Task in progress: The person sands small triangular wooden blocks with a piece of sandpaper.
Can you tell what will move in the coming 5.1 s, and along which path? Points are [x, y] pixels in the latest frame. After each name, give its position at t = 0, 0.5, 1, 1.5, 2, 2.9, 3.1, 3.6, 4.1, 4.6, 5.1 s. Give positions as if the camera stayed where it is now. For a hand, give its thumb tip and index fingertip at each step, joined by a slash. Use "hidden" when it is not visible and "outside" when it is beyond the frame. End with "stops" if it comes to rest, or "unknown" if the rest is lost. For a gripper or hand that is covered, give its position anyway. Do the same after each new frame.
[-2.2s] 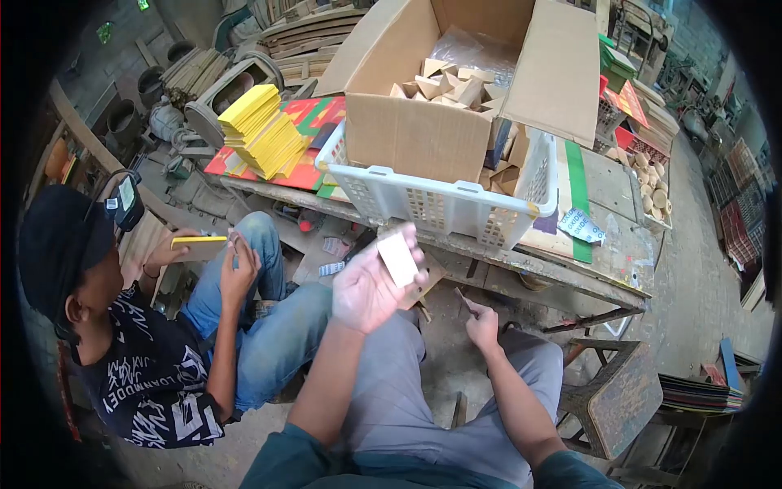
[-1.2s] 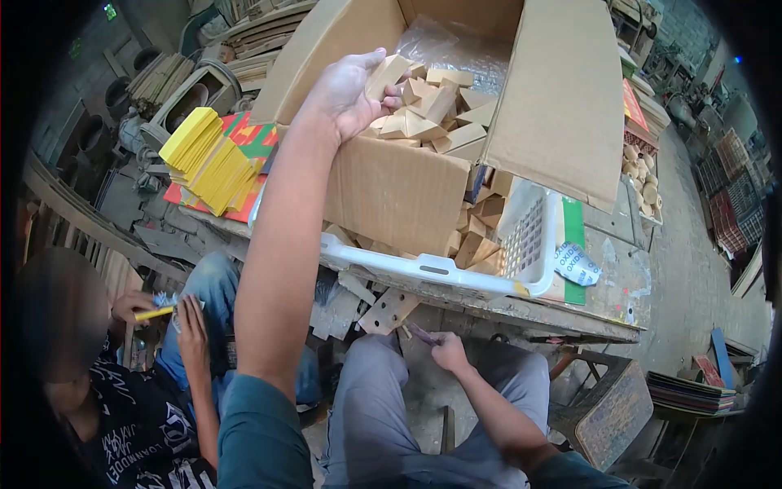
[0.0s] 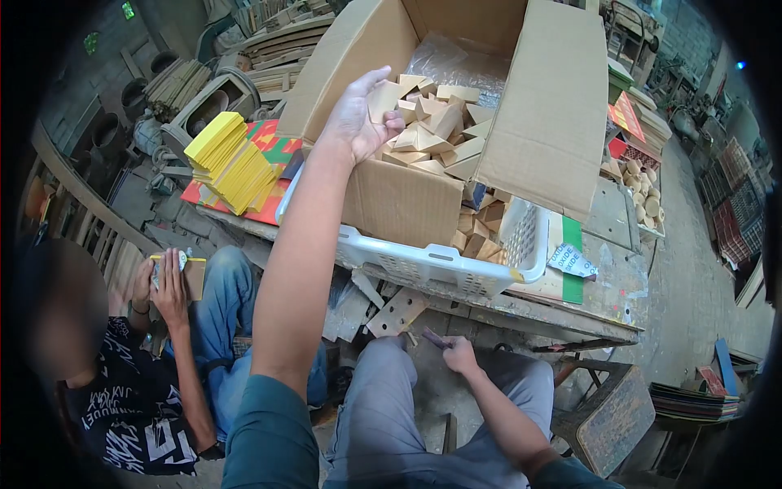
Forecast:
triangular wooden block: hidden hidden hidden hidden hidden hidden hidden hidden hidden [346, 262] [401, 339]
open cardboard box of blocks: [436, 122] [436, 122] [436, 122] [436, 122] [436, 122] [444, 108] [436, 108] stops
left hand: [392, 79]/[393, 91] [387, 80]/[396, 79] [345, 64]/[386, 91] [415, 95]/[409, 108] [479, 128]/[457, 92] [392, 133]/[381, 126] [361, 203]/[353, 205] [373, 209]/[389, 182] [337, 207]/[368, 184] [359, 289]/[337, 247] [407, 350]/[408, 334]

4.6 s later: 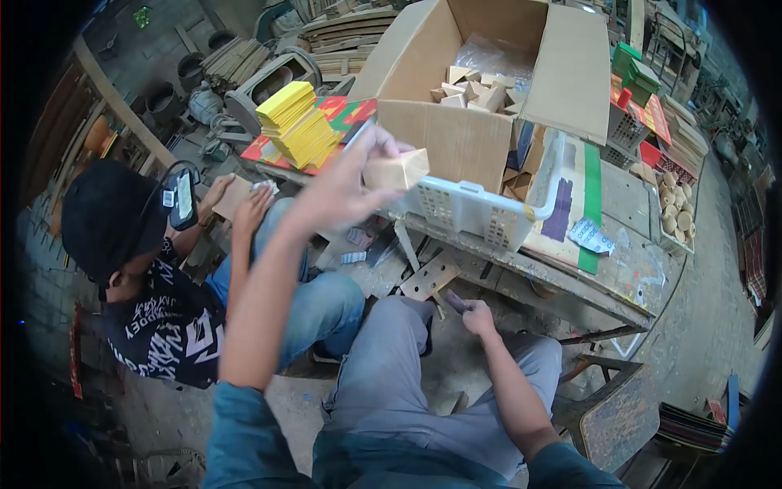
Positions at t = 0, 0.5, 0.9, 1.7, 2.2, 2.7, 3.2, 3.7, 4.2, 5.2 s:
triangular wooden block: [397, 170] [430, 288] [418, 278] [440, 297] [435, 292] [438, 289] [438, 286] [445, 293] [454, 298] [448, 293]
dark reddish sandpaper piece: [456, 301] [461, 290] [435, 291] [451, 287] [449, 291] [440, 297] [439, 302] [454, 309] [463, 308] [458, 301]
left hand: [404, 192]/[392, 158] [434, 296]/[436, 285] [426, 281]/[426, 267] [445, 298]/[442, 287] [443, 295]/[440, 283] [443, 292]/[442, 283] [443, 295]/[439, 279] [448, 302]/[448, 286] [455, 307]/[455, 290] [451, 300]/[451, 286]
right hand: [465, 313]/[460, 305] [468, 306]/[461, 278] [436, 305]/[430, 275] [450, 301]/[445, 277] [450, 304]/[447, 278] [435, 309]/[442, 282] [447, 286]/[440, 303] [470, 284]/[448, 303] [479, 282]/[461, 292] [473, 278]/[455, 307]

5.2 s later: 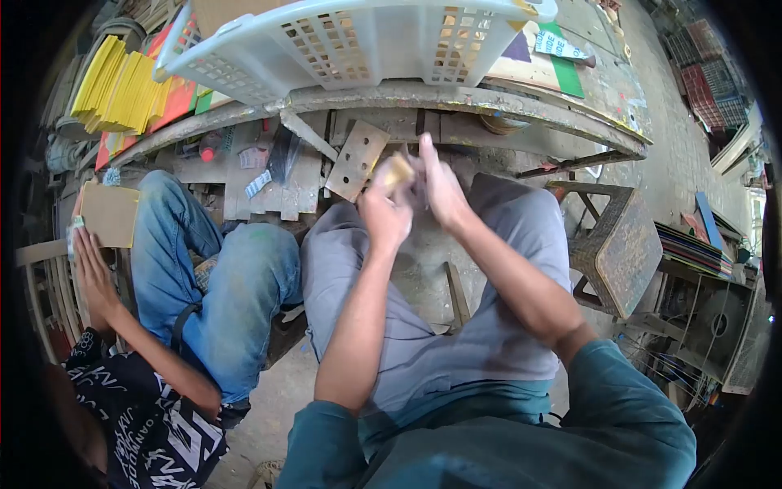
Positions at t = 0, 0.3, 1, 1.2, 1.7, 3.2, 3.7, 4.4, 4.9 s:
triangular wooden block: [395, 172] [390, 172] [388, 175] [398, 154] [367, 165] [397, 153] [388, 161] [410, 178] [391, 165]
dark reddish sandpaper piece: [415, 178] [406, 171] [406, 161] [428, 170] [440, 141] [440, 152] [414, 166] [415, 202] [403, 190]
left hand: [403, 180]/[395, 162] [398, 181]/[386, 163] [390, 169]/[396, 157] [383, 164]/[398, 147] [348, 165]/[374, 157] [405, 163]/[390, 141] [371, 165]/[385, 161] [388, 164]/[419, 170] [383, 162]/[393, 163]
right hand: [425, 140]/[412, 187] [412, 148]/[404, 185] [405, 149]/[406, 153] [439, 128]/[409, 156] [442, 145]/[434, 129] [444, 169]/[433, 137] [420, 193]/[409, 163] [435, 181]/[405, 149] [420, 183]/[397, 152]

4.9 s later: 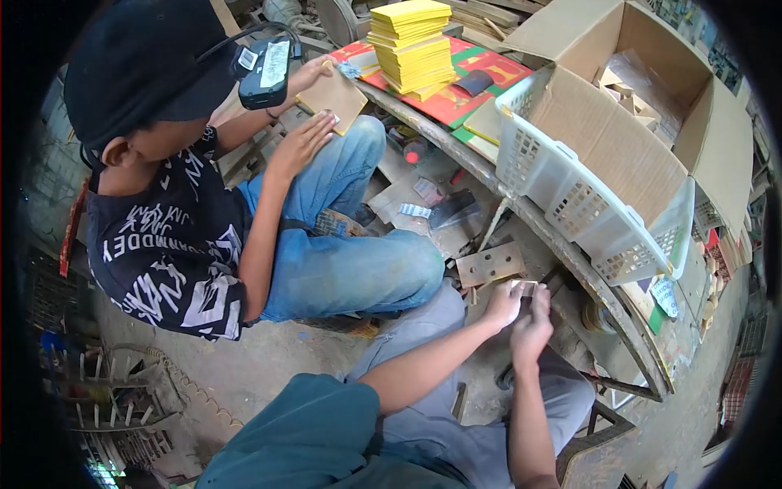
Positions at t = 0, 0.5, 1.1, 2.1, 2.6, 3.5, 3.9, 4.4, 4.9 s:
triangular wooden block: [525, 290] [526, 287] [531, 294] [531, 299] [525, 289] [524, 286] [533, 299] [525, 283] [534, 308]
dark reddish sandpaper piece: [524, 311] [528, 305] [540, 305] [538, 311] [538, 303] [535, 304] [543, 305] [533, 300] [547, 305]
left hand: [524, 284]/[526, 290] [526, 286]/[524, 274] [535, 295]/[537, 284] [538, 305]/[538, 291] [535, 298]/[534, 284] [531, 294]/[533, 281] [538, 306]/[540, 292] [531, 286]/[531, 279] [542, 312]/[543, 300]

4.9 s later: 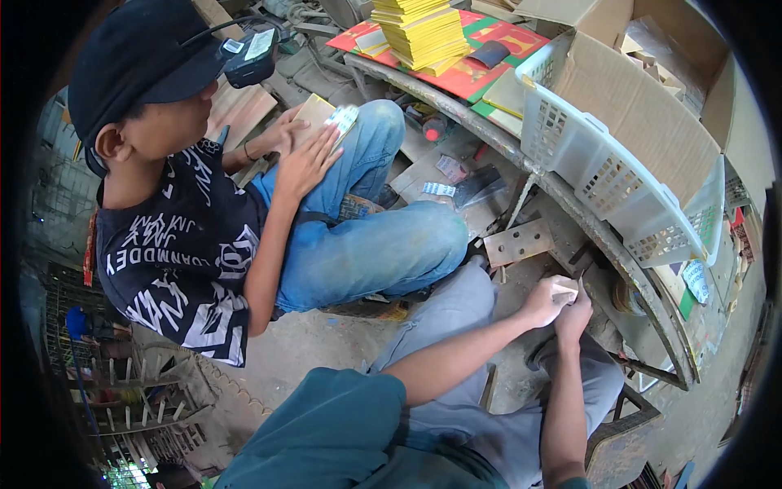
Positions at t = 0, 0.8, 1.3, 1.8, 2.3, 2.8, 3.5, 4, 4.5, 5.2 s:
triangular wooden block: [565, 291] [561, 276] [560, 290] [551, 269] [556, 296] [556, 275] [562, 286] [559, 274] [562, 284] [565, 291]
left hand: [573, 295]/[574, 282] [573, 280]/[570, 269] [568, 290]/[566, 277] [559, 275]/[556, 260] [561, 295]/[558, 281] [563, 281]/[560, 263] [569, 287]/[566, 269] [567, 276]/[564, 260] [569, 287]/[566, 269] [566, 293]/[571, 277]

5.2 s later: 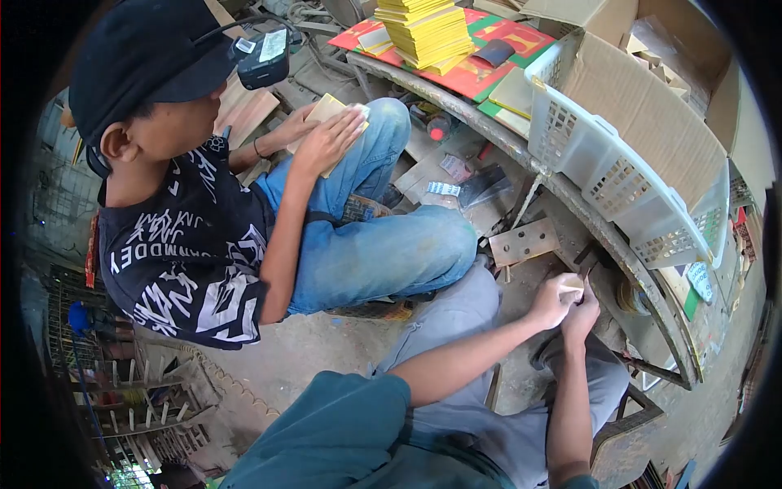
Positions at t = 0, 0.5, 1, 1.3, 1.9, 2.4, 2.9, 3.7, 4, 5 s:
triangular wooden block: [571, 291] [562, 267] [570, 288] [571, 291] [572, 288] [568, 272] [564, 269] stops
left hand: [572, 293]/[577, 276] [569, 273]/[567, 256] [574, 290]/[576, 274] [575, 294]/[578, 279] [574, 293]/[578, 276] [573, 279]/[572, 261] [572, 276]/[573, 260] [570, 278]/[566, 257] [571, 278]/[567, 256] [572, 273]/[572, 254]

